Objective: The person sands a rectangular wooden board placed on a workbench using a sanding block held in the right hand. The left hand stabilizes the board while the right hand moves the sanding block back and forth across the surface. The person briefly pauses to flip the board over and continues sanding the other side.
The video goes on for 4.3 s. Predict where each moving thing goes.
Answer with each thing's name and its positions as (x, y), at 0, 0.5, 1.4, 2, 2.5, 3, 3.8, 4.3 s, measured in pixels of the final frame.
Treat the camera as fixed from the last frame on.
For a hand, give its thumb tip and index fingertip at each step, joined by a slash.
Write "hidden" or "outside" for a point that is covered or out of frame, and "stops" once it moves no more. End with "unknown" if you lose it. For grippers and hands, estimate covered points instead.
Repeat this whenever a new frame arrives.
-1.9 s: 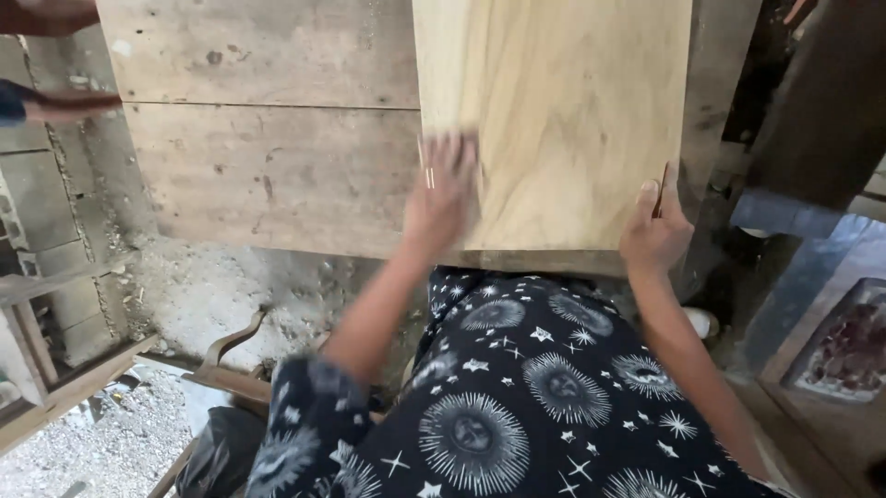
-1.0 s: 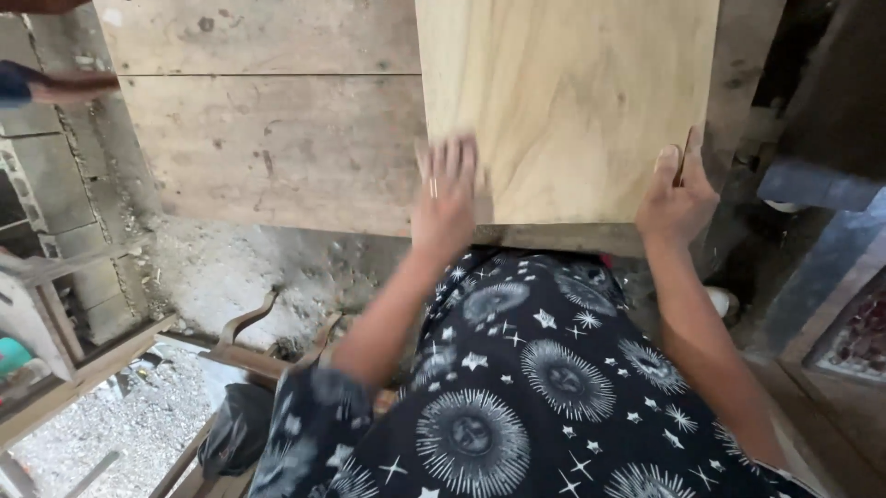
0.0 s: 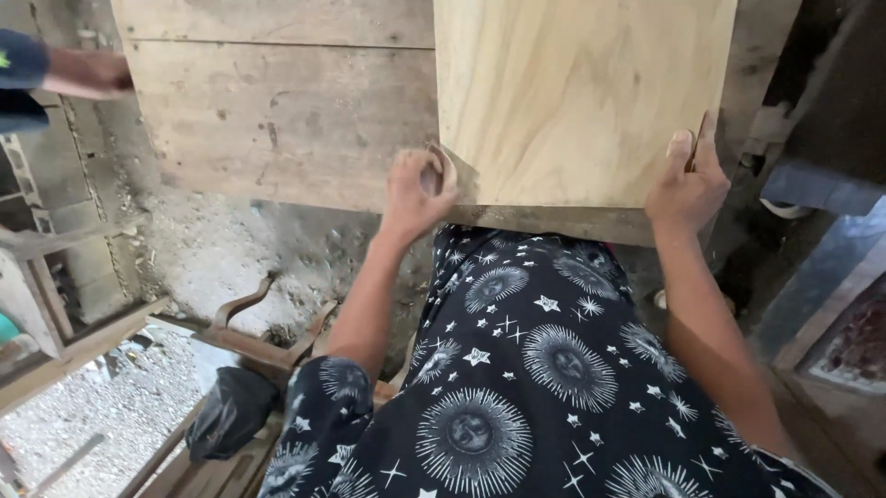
small folded sandpaper pad: (438, 166) (441, 176) (434, 150) (433, 121) (438, 165) (436, 147) (436, 88) (430, 67)
left hand: (450, 180)/(442, 173) (456, 186)/(453, 169) (443, 150)/(436, 131) (441, 135)/(435, 112) (443, 169)/(442, 143) (446, 145)/(439, 135) (444, 107)/(440, 94) (442, 70)/(445, 58)
right hand: (688, 138)/(713, 115) (688, 138)/(712, 115) (685, 139)/(701, 121) (685, 139)/(708, 115) (686, 138)/(712, 116) (688, 137)/(712, 116) (683, 137)/(709, 113) (683, 109)/(721, 93)

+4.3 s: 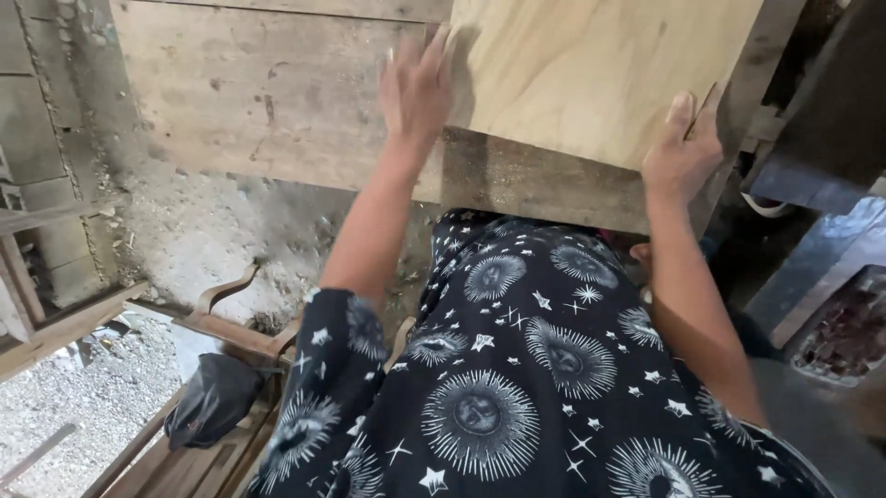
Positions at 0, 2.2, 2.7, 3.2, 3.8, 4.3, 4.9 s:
light rectangular wooden board: (598, 44) outside hidden hidden outside outside outside
small folded sandpaper pad: (435, 44) (524, 150) (552, 148) (587, 38) (578, 66) outside (591, 7)
right hand: (688, 99)/(724, 85) (535, 163)/(510, 136) (546, 177)/(546, 142) (586, 89)/(563, 29) (563, 97)/(560, 59) outside (591, 12)/outside

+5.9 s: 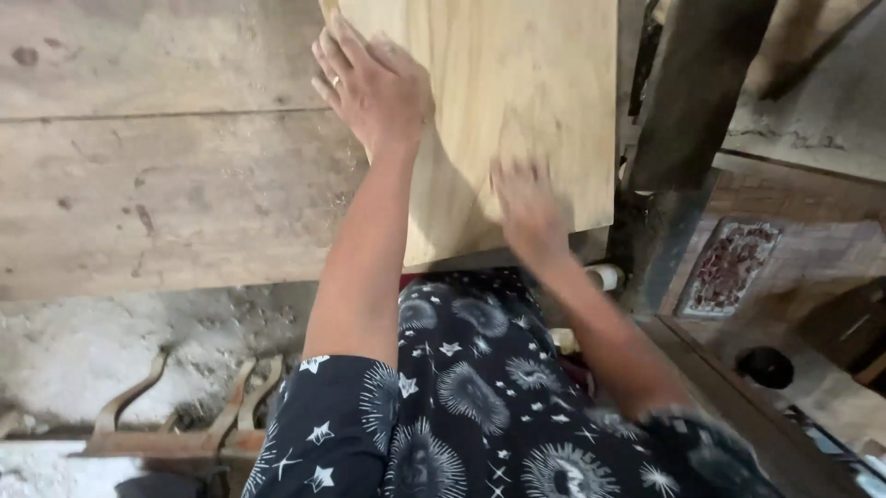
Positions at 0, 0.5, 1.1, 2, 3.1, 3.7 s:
light rectangular wooden board: (491, 86) (504, 96) (491, 84) (487, 63) (480, 45) (489, 56)
small folded sandpaper pad: (512, 180) (541, 178) (535, 36) (538, 108) (552, 129) (579, 184)
left hand: (378, 44)/(336, 21) (399, 31)/(335, 23) (401, 38)/(336, 25) (400, 34)/(333, 16) (390, 26)/(334, 8) (399, 25)/(335, 1)
right hand: (509, 193)/(494, 167) (522, 192)/(515, 155) (529, 69)/(520, 38) (538, 134)/(520, 78) (530, 151)/(528, 115) (553, 195)/(556, 153)

